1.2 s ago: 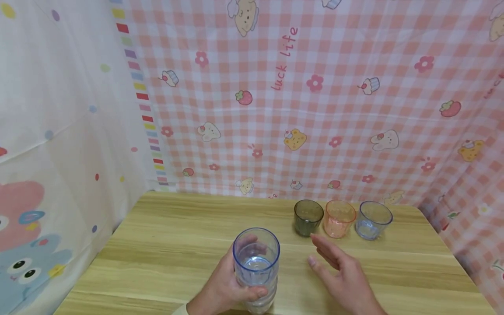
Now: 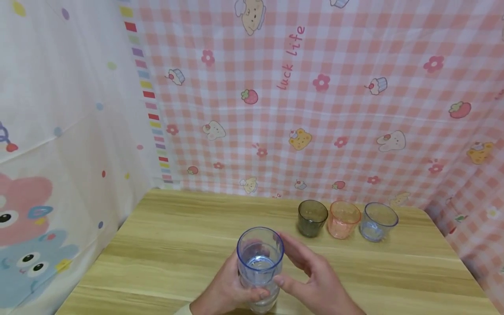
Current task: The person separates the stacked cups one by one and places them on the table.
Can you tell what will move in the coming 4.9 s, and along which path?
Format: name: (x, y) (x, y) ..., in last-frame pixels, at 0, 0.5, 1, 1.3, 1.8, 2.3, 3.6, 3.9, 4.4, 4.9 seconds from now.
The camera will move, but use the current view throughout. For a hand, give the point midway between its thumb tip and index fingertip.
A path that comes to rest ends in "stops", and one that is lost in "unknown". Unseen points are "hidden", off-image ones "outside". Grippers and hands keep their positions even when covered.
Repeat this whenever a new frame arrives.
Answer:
blue transparent cup: (260, 255) (260, 256) (260, 256) (261, 253) (265, 243) (270, 232) (286, 218) (285, 220) (281, 225) (280, 230)
clear faceted cup: (260, 280) (259, 280) (259, 280) (259, 279) (260, 275) (259, 273) stops
right hand: (274, 248) (265, 250) (263, 250) (265, 248) (269, 240) (273, 231) (287, 215) (286, 216) (282, 220) (281, 225)

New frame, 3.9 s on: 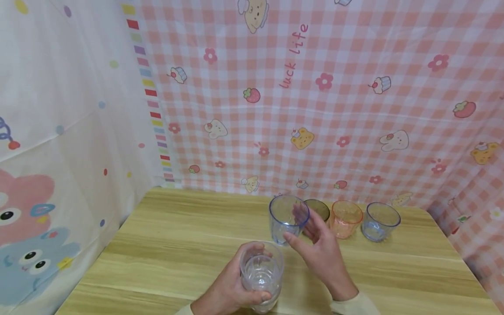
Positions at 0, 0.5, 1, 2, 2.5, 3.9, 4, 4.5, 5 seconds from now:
blue transparent cup: (287, 220) (284, 224) (282, 229) (284, 225) (283, 221) (282, 216) stops
right hand: (288, 216) (284, 220) (283, 224) (285, 225) (287, 223) (288, 230) (289, 231) (293, 236) (287, 237)

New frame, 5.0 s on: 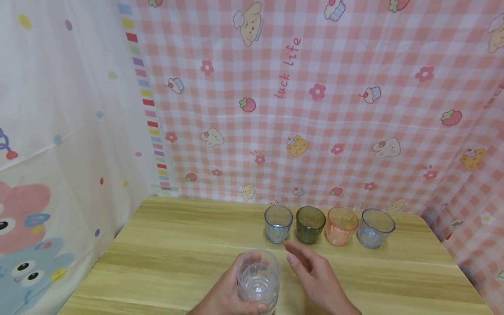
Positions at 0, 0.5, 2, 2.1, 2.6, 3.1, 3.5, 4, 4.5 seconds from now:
clear faceted cup: (257, 277) (258, 277) (266, 263) (269, 260) (291, 255) (305, 253) (319, 252) (334, 253) (342, 261)
right hand: (283, 244) (272, 258) (268, 258) (272, 255) (293, 247) (306, 245) (318, 244) (331, 245) (339, 252)

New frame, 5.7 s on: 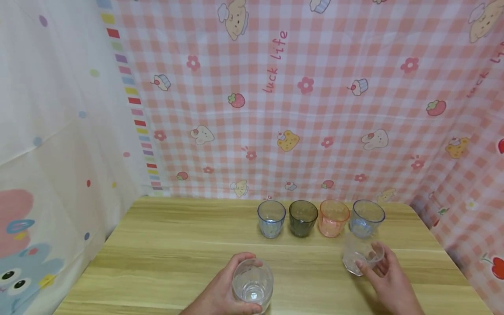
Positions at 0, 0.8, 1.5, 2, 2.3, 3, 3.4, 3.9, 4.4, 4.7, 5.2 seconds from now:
clear faceted cup: (361, 251) (374, 250) (379, 252) stops
right hand: (359, 247) (373, 243) (384, 245) (395, 246) (392, 246) (359, 246) (330, 251) (293, 259) (274, 265) (266, 270) (256, 274)

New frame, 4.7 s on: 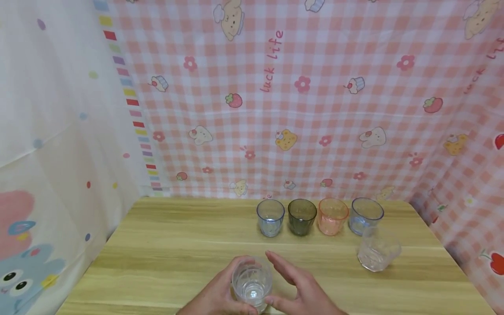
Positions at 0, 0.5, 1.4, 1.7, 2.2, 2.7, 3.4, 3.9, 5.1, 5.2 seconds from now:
clear faceted cup: (252, 282) (252, 281) (253, 278) (255, 271) (261, 260) (281, 253) (308, 250) (323, 249) (337, 251) (338, 251)
right hand: (265, 268) (255, 272) (256, 269) (257, 264) (265, 254) (284, 243) (307, 241) (322, 239) (336, 240) (337, 240)

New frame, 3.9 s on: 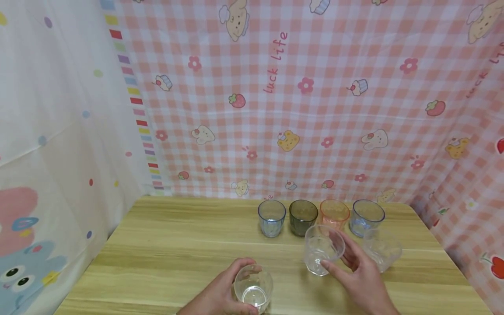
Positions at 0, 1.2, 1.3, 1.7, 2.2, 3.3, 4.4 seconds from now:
clear faceted cup: (324, 249) (338, 252) stops
clear round glass: (254, 289) (253, 289) (253, 289) (254, 288) (254, 288) (277, 264) (302, 249)
left hand: (256, 279) (255, 280) (255, 280) (255, 279) (256, 280) (279, 254) (303, 239)
right hand: (323, 240) (337, 241) stops

